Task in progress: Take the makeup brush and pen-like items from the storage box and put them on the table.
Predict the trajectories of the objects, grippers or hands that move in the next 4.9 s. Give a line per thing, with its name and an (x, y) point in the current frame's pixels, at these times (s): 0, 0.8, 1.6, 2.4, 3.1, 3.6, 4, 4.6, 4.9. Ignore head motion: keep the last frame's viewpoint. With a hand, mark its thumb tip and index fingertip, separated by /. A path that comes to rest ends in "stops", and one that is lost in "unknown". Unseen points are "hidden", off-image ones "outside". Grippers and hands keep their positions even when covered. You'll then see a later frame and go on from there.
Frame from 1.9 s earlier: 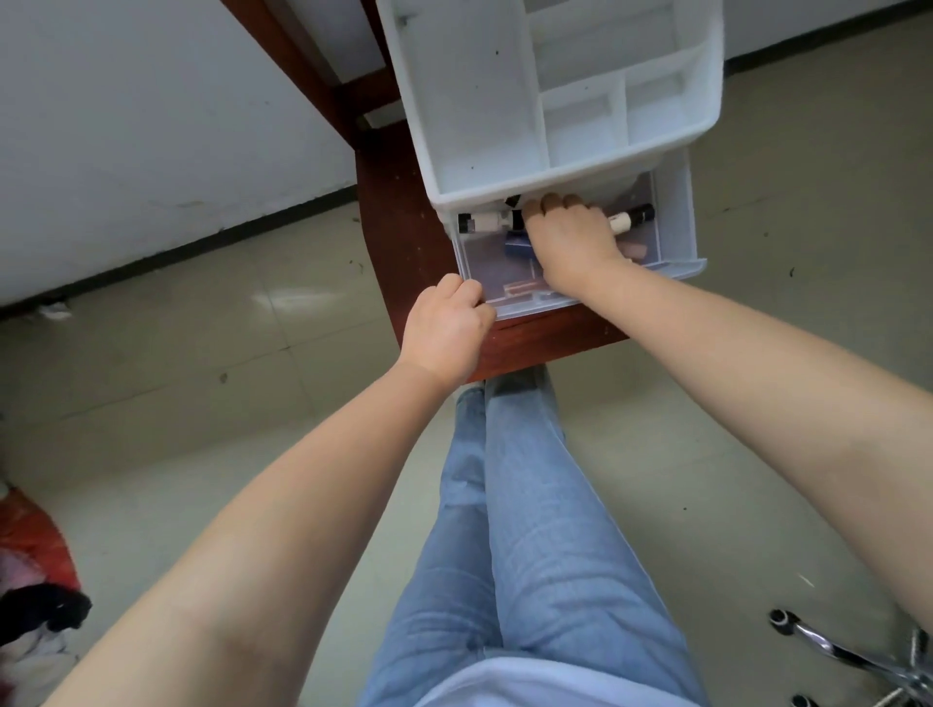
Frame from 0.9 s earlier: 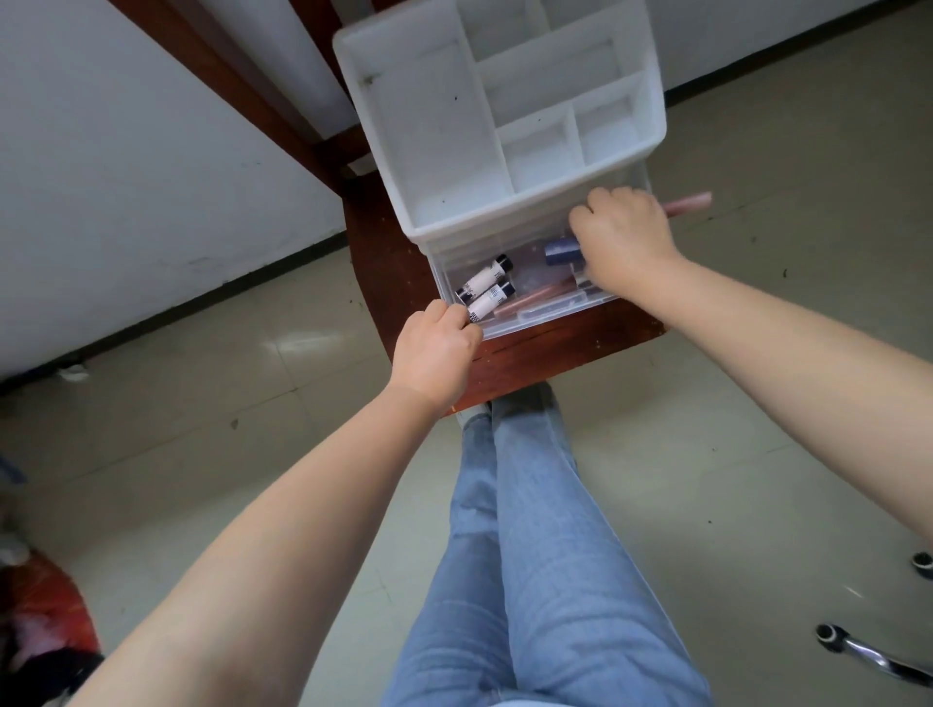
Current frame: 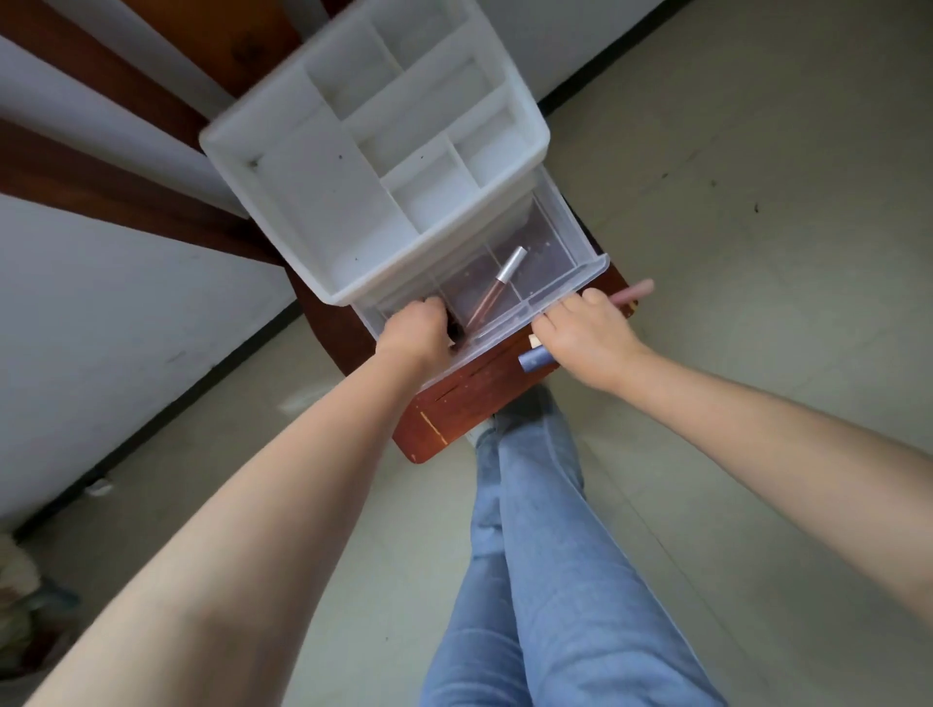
bunch of blue tube, concealer and pink pen: (583, 327) (570, 318) (554, 238) hidden hidden hidden hidden hidden outside
bunch of silver-capped lip gloss and small bottles: (469, 313) (461, 308) (333, 238) hidden hidden hidden hidden hidden outside
left hand: (452, 340)/(436, 320) (459, 335)/(458, 309) (324, 265)/(336, 246) unknown
right hand: (561, 333)/(560, 348) (577, 346)/(555, 339) (535, 254)/(504, 233) unknown

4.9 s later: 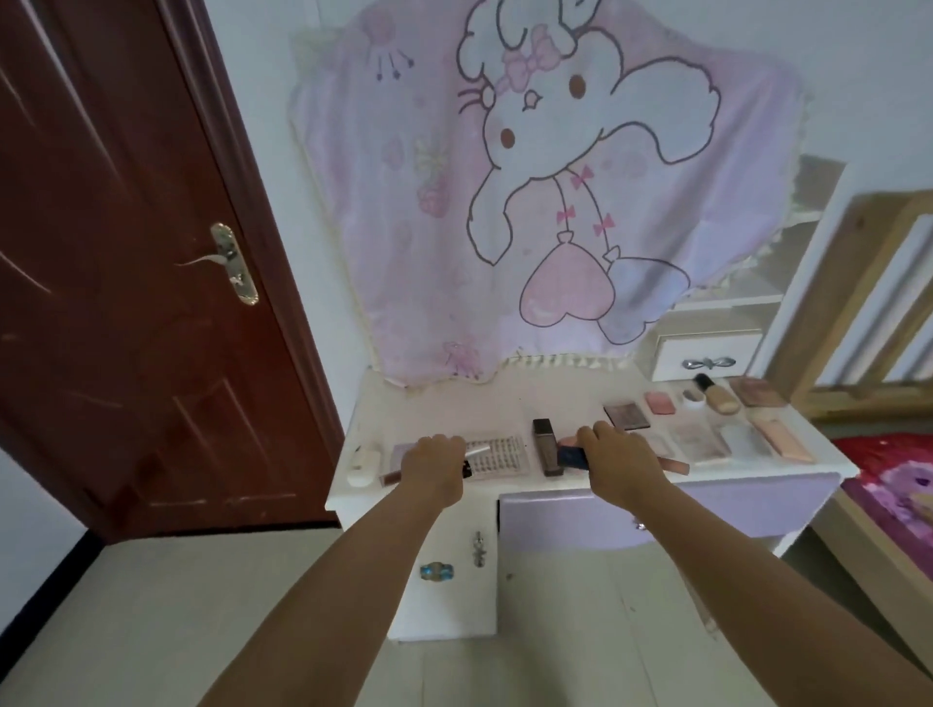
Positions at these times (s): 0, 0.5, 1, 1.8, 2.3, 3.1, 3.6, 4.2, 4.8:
bunch of blue tube, concealer and pink pen: (615, 459) (568, 375) (555, 372) (553, 363) hidden hidden hidden hidden hidden
bunch of silver-capped lip gloss and small bottles: (443, 464) (496, 365) (526, 370) (543, 373) hidden hidden hidden hidden hidden
left hand: (447, 468)/(454, 446) (493, 386)/(487, 383) (533, 390)/(520, 387) (455, 380)/(441, 359) outside unknown
right hand: (596, 457)/(584, 437) (571, 386)/(568, 382) (556, 383)/(557, 378) (486, 363)/(494, 385) outside unknown

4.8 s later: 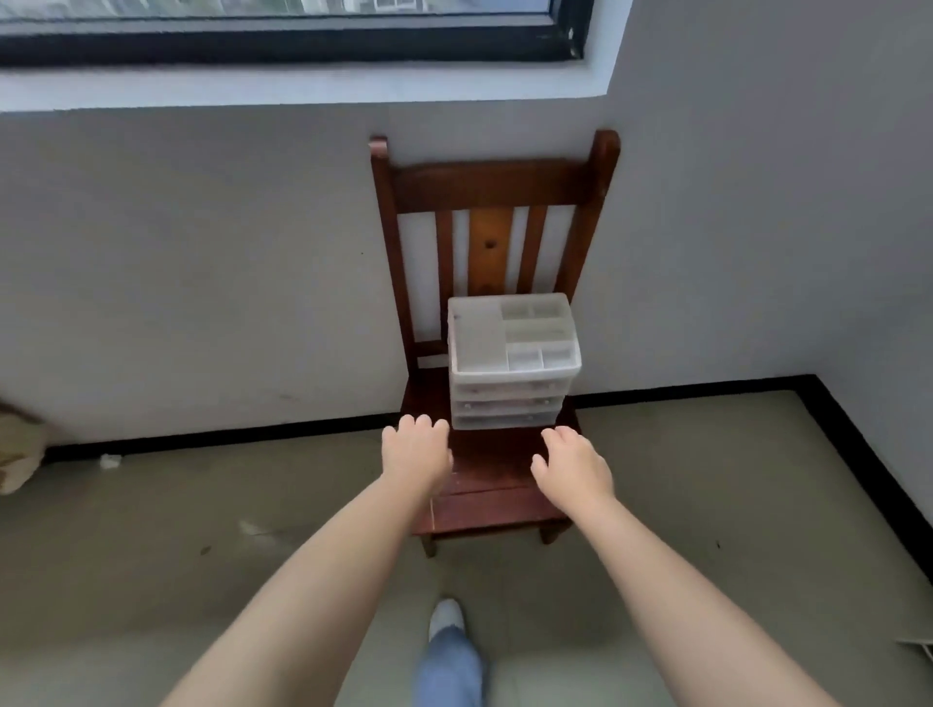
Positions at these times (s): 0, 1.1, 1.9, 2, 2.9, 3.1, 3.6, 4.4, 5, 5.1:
clear plastic drawer: (504, 421) (519, 447) stops
bunch of makeup brushes and pencils: hidden (523, 415) (505, 427) (507, 427) (543, 466) (557, 491) stops
bunch of pink lip tubes, gold mascara and brushes: hidden (500, 467) (500, 467) (500, 467) (500, 467) (500, 467) (507, 473) (530, 475) stops
left hand: (446, 442)/(438, 428) (458, 407)/(457, 374) (442, 502)/(456, 479) (443, 502)/(457, 479) (442, 486)/(454, 474) (475, 465)/(468, 464) (500, 456)/(492, 444) (523, 462)/(526, 461) (531, 462)/(537, 453) (531, 462)/(537, 454)
right hand: (538, 451)/(544, 438) (519, 460)/(521, 454) (522, 443)/(505, 409) (522, 442)/(506, 417) (549, 466)/(541, 461) (568, 496)/(554, 488) (570, 497)/(543, 466) (568, 502)/(551, 478) (571, 495)/(548, 482) (563, 487)/(545, 476)

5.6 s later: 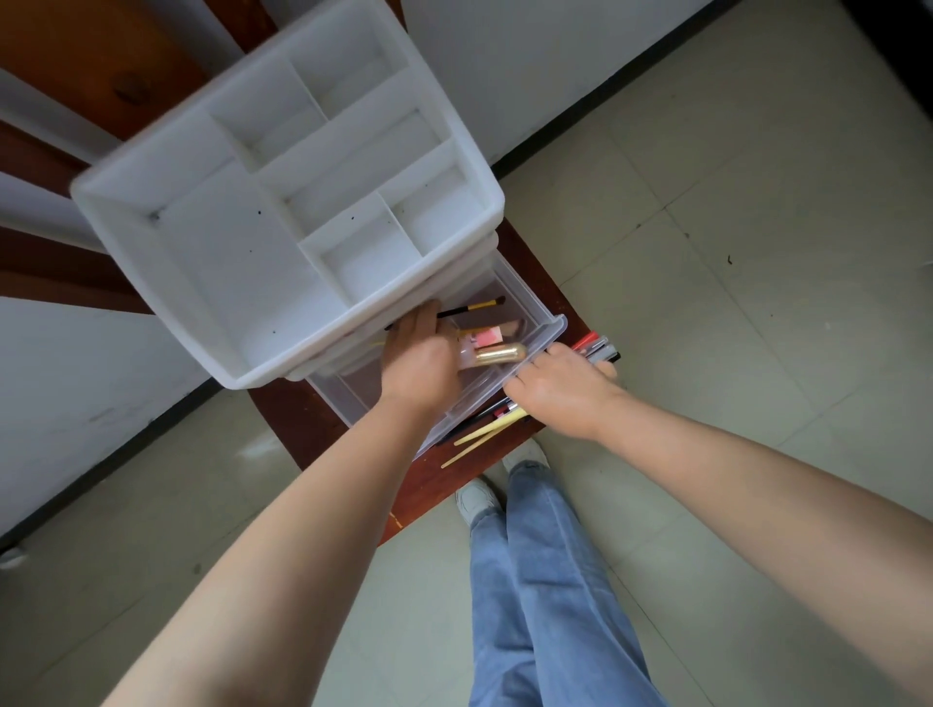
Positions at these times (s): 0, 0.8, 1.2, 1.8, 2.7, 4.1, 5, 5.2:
clear plastic drawer: (445, 357) (445, 357) (420, 326) (385, 335) hidden hidden hidden hidden
bunch of makeup brushes and pencils: (534, 396) (531, 398) (460, 367) (460, 361) hidden hidden hidden hidden
bunch of pink lip tubes, gold mascara and brushes: (478, 347) (455, 341) (341, 411) (281, 372) hidden hidden hidden hidden
left hand: (456, 358)/(447, 333) (429, 369)/(422, 328) (301, 461)/(283, 434) (185, 493)/(161, 458) unknown
right hand: (554, 390)/(514, 380) (553, 394)/(514, 383) (459, 377)/(431, 352) (463, 368)/(447, 349) unknown

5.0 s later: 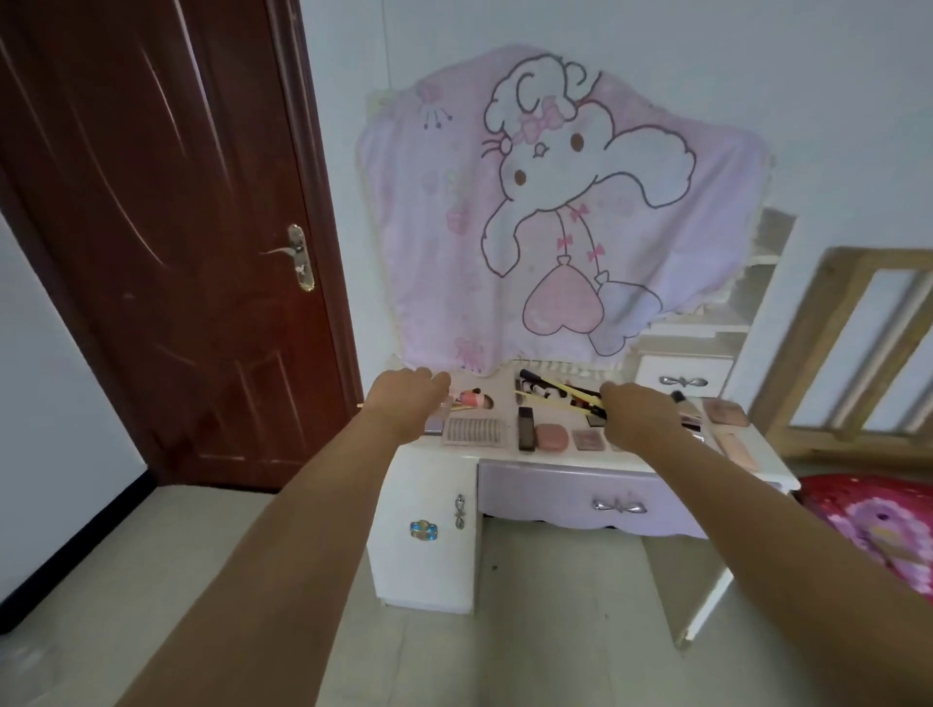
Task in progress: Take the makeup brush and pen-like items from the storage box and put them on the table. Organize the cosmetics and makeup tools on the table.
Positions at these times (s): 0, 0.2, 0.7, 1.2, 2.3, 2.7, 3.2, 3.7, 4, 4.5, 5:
bunch of makeup brushes and pencils: (595, 404) (562, 381) (514, 365) (505, 387) stops
bunch of pink lip tubes, gold mascara and brushes: (459, 399) (446, 385) (456, 363) (474, 387) stops
white bottle with silver cap: (373, 422) (373, 422) (373, 422) (373, 422) (373, 422) (373, 422) (372, 427) (355, 371) (361, 319) (358, 273) (369, 251)
left hand: (410, 397)/(433, 376) (408, 382)/(424, 368) (444, 377)/(441, 368) (480, 396)/(473, 396) (400, 412)/(398, 409) (306, 451)/(303, 438) (307, 431)/(294, 420) (350, 380)/(346, 363) (356, 332)/(347, 318) (355, 264)/(352, 265) (364, 249)/(359, 249)
right hand: (615, 413)/(607, 399) (574, 386)/(569, 377) (510, 370)/(511, 368) (499, 387)/(502, 390) (449, 409)/(446, 404) (372, 419)/(377, 412) (350, 417)/(368, 413) (356, 349)/(357, 356) (371, 295)/(369, 307) (368, 254)/(363, 249) (379, 247)/(374, 229)

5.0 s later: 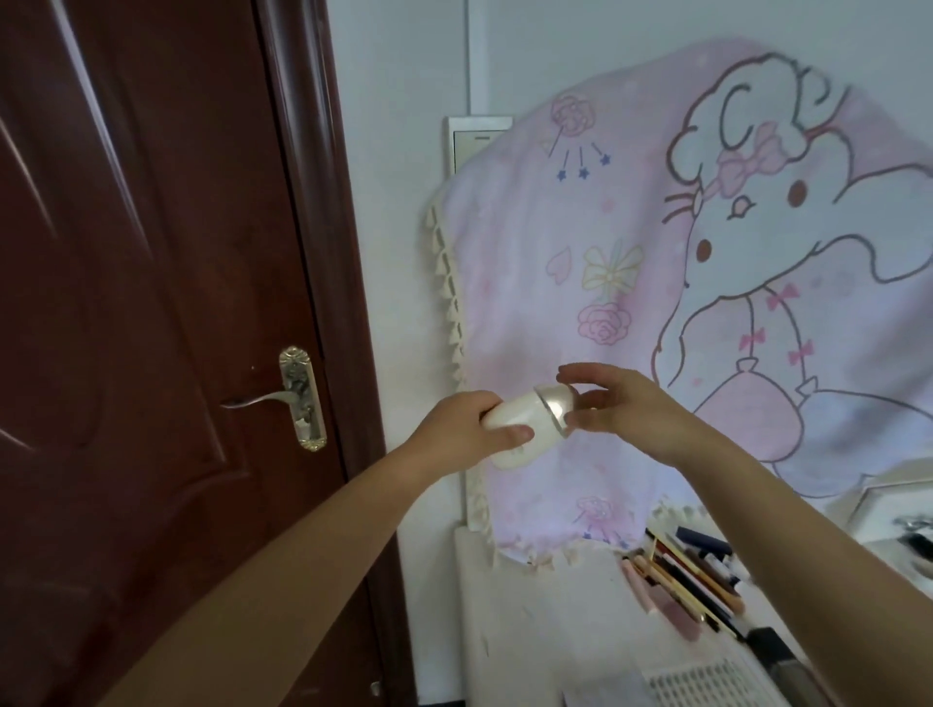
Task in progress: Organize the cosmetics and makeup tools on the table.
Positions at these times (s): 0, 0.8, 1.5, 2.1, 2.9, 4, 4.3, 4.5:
white bottle with silver cap: (528, 424) (513, 405) (512, 419) (517, 576) (526, 689) outside outside outside
flat mirrored compact case: (606, 692) (606, 692) (606, 692) (606, 692) (606, 692) (652, 659) (710, 669) (717, 655)
left hand: (529, 427)/(512, 424) (523, 408)/(503, 407) (509, 417)/(504, 414) (510, 586)/(507, 589) outside/(511, 698) outside/(571, 603) outside/(683, 624) outside/(689, 626)
right hand: (565, 422)/(543, 382) (563, 391)/(541, 368) (561, 405)/(541, 381) (543, 552)/(524, 531) (540, 677)/(519, 643) outside/(639, 634) outside/(683, 619) outside/(689, 615)

